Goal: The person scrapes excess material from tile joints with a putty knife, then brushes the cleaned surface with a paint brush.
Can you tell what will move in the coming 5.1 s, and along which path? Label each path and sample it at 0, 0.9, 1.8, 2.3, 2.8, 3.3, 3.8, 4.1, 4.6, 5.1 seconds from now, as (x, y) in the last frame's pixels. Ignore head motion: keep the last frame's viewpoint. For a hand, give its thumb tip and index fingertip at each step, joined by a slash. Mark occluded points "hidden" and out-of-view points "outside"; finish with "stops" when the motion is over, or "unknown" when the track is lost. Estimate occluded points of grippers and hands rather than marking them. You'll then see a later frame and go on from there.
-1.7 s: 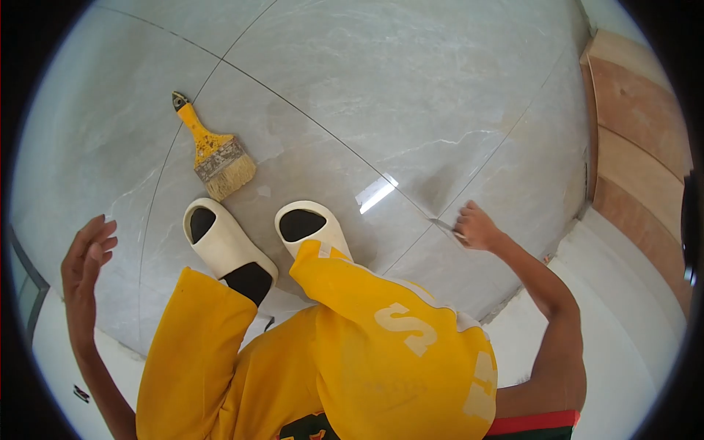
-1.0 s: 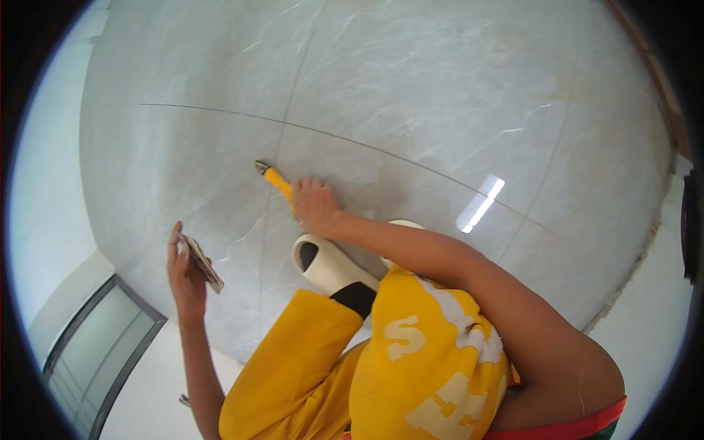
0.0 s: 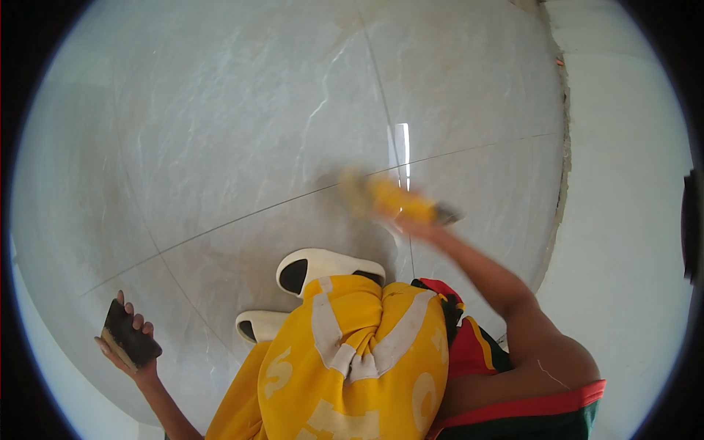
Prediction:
yellow-handled paint brush: (394, 199) (479, 106) (245, 185) (219, 109) (226, 21) (137, 260) outside (83, 205) hidden (37, 213)
wide putty knife with wooden grip: (130, 337) (117, 324) (118, 335) (113, 336) (123, 352) (136, 365) (121, 357) (99, 345) (96, 363) (92, 335)
left hand: (98, 335)/(120, 293) (89, 322)/(103, 286) (94, 336)/(103, 305) (87, 342)/(98, 304) (103, 358)/(111, 327) (119, 375)/(122, 344) (108, 365)/(108, 335) (90, 353)/(86, 320) (95, 385)/(88, 351) (80, 342)/(80, 323)
right hand: (385, 210)/(384, 189) (466, 118)/(468, 109) (257, 176)/(258, 166) (212, 123)/(218, 116) (218, 35)/(232, 30) (144, 255)/(141, 249) (211, 2)/outside (94, 207)/(92, 200) unknown

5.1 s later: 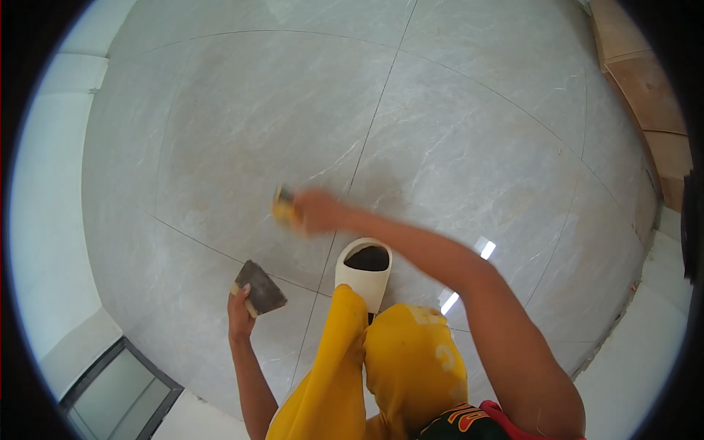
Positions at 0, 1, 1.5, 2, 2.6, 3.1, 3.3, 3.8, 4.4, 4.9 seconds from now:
yellow-handled paint brush: (285, 207) (487, 92) (538, 243) (551, 234) (497, 168) (373, 138) (450, 113) (460, 156) (447, 155) (303, 279)
wide putty knife with wooden grip: (259, 289) (265, 271) (374, 98) (384, 90) (327, 251) (288, 248) (316, 237) (336, 192) (338, 202) (253, 212)
left hand: (247, 286)/(249, 275) (260, 269)/(259, 261) (374, 90)/(363, 80) (387, 83)/(385, 70) (318, 256)/(314, 244) (288, 247)/(277, 244) (315, 241)/(303, 240) (341, 193)/(331, 184) (335, 209)/(328, 195) (257, 206)/(244, 207)
right hand: (297, 210)/(301, 201) (487, 110)/(490, 97) (539, 252)/(536, 228) (549, 239)/(545, 216) (483, 175)/(477, 151) (376, 154)/(373, 134) (440, 124)/(441, 105) (450, 163)/(449, 140) (435, 164)/(432, 141) (325, 280)/(308, 271)

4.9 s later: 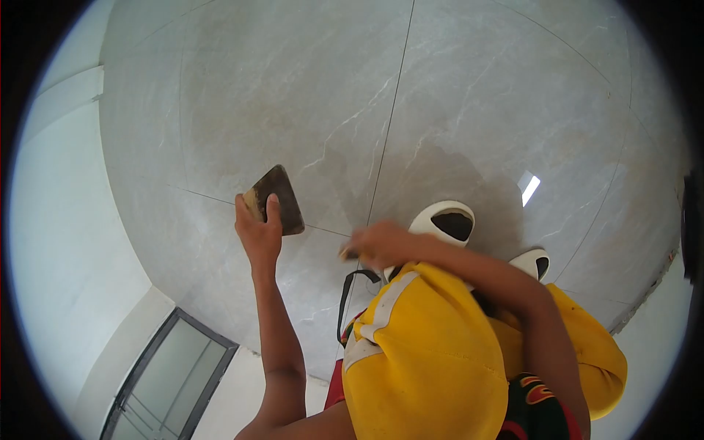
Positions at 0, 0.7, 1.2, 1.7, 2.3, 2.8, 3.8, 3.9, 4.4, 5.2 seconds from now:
yellow-handled paint brush: (350, 253) (524, 94) (493, 111) (342, 281) (357, 266) (532, 98) (557, 137) (598, 138) (612, 230) (607, 167)
wide putty knife with wooden grip: (276, 201) (319, 235) (366, 188) (279, 251) (295, 231) (370, 240) (359, 186) (435, 187) (489, 198) (517, 136)
left hand: (279, 194)/(264, 196) (321, 231)/(313, 234) (364, 201)/(352, 201) (281, 247)/(271, 255) (295, 227)/(286, 231) (375, 240)/(362, 243) (359, 195)/(363, 190) (416, 200)/(437, 190) (491, 208)/(503, 201) (516, 141)/(517, 129)
right hand: (373, 249)/(353, 243) (512, 96)/(514, 69) (483, 122)/(478, 91) (359, 276)/(349, 266) (382, 237)/(380, 228) (528, 107)/(527, 91) (549, 149)/(555, 141) (587, 145)/(595, 144) (604, 224)/(603, 226) (590, 168)/(592, 174)

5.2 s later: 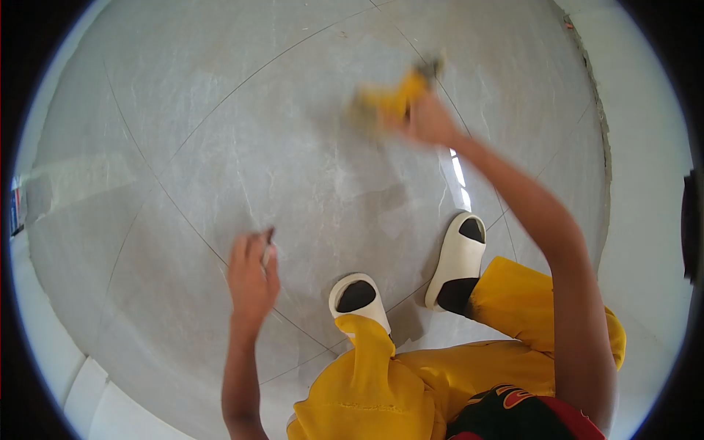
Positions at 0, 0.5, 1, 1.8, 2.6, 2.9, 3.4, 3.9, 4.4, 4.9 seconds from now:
yellow-handled paint brush: (394, 98) (520, 121) (528, 176) stops
wide putty knife with wooden grip: (268, 239) (338, 242) (420, 210) (427, 111) (409, 65) (379, 161) (389, 98) (300, 173) (251, 312) (219, 338)
left hand: (270, 247)/(263, 232) (333, 249)/(337, 242) (393, 236)/(411, 220) (210, 327)/(192, 329) (208, 327)/(192, 328) (205, 329)/(190, 329) (205, 328)/(189, 328) (207, 329)/(191, 328) (254, 333)/(247, 319) (216, 331)/(212, 335)
right hand: (382, 127)/(399, 119) (515, 127)/(517, 130) (422, 235)/(426, 197) (435, 124)/(436, 123) (419, 80)/(424, 83) (392, 147)/(398, 147) (408, 102)/(413, 101) (321, 180)/(319, 165) (277, 326)/(263, 308) (527, 168)/(535, 180)

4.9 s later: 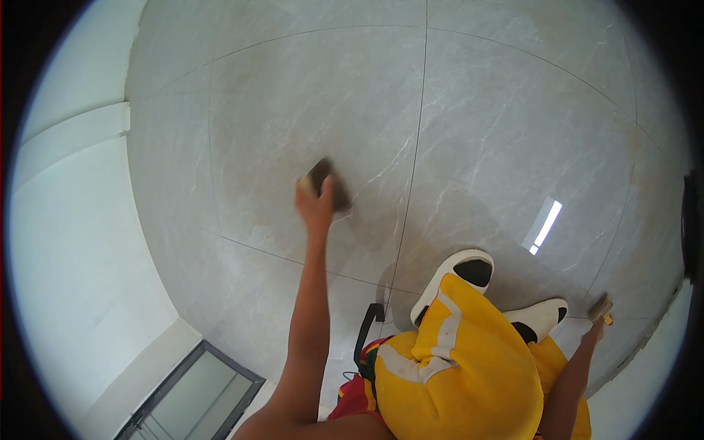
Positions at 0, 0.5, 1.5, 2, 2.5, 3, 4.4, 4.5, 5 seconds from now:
yellow-handled paint brush: (602, 310) (611, 300) (440, 43) (555, 125) (381, 210) (605, 83) (617, 123) (566, 84) (559, 30)
wide putty knife with wooden grip: (326, 186) (395, 154) (372, 197) (453, 174) (298, 169) (370, 78) (325, 14) (321, 12) (362, 16)
left hand: (333, 179)/(320, 177) (396, 152)/(384, 143) (380, 212)/(376, 196) (441, 176)/(436, 157) (291, 159)/(291, 157) (371, 68)/(359, 65) (321, 15)/(319, 9) (321, 9)/(310, 7) (359, 11)/(348, 5)
right hand: (604, 306)/(597, 319) (611, 297)/(608, 299) (450, 72)/(456, 62) (542, 139)/(554, 144) (396, 214)/(390, 195) (588, 86)/(600, 87) (590, 117)/(596, 125) (529, 82)/(535, 92) (541, 38)/(553, 44)

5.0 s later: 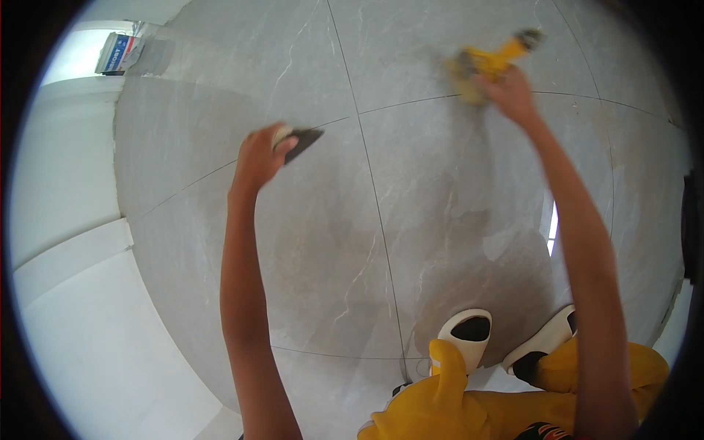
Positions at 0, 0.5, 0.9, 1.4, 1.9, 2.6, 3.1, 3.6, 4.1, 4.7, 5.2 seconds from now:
yellow-handled paint brush: (489, 64) (581, 129) (579, 129) (579, 130) (358, 292) (580, 152) (581, 158) (600, 182) (580, 240) (572, 104) (594, 213)
wide putty knife with wooden grip: (298, 141) (335, 108) (342, 97) (345, 111) (301, 140) (348, 156) (357, 154) (482, 150) (365, 176) (386, 297) (424, 268)
left hand: (293, 138)/(283, 132) (329, 98)/(324, 92) (342, 95)/(333, 90) (344, 101)/(334, 98) (298, 127)/(289, 135) (346, 146)/(334, 149) (355, 145)/(341, 148) (490, 145)/(477, 132) (361, 168)/(349, 173) (379, 293)/(367, 297) (420, 269)/(406, 273)
right hand: (474, 81)/(489, 78) (569, 134)/(580, 139) (567, 134)/(579, 138) (566, 137)/(577, 141) (386, 284)/(380, 280) (567, 156)/(574, 157) (568, 162)/(575, 161) (589, 184)/(591, 184) (560, 245)/(561, 240) (560, 122)/(576, 122) (581, 224)/(590, 217)

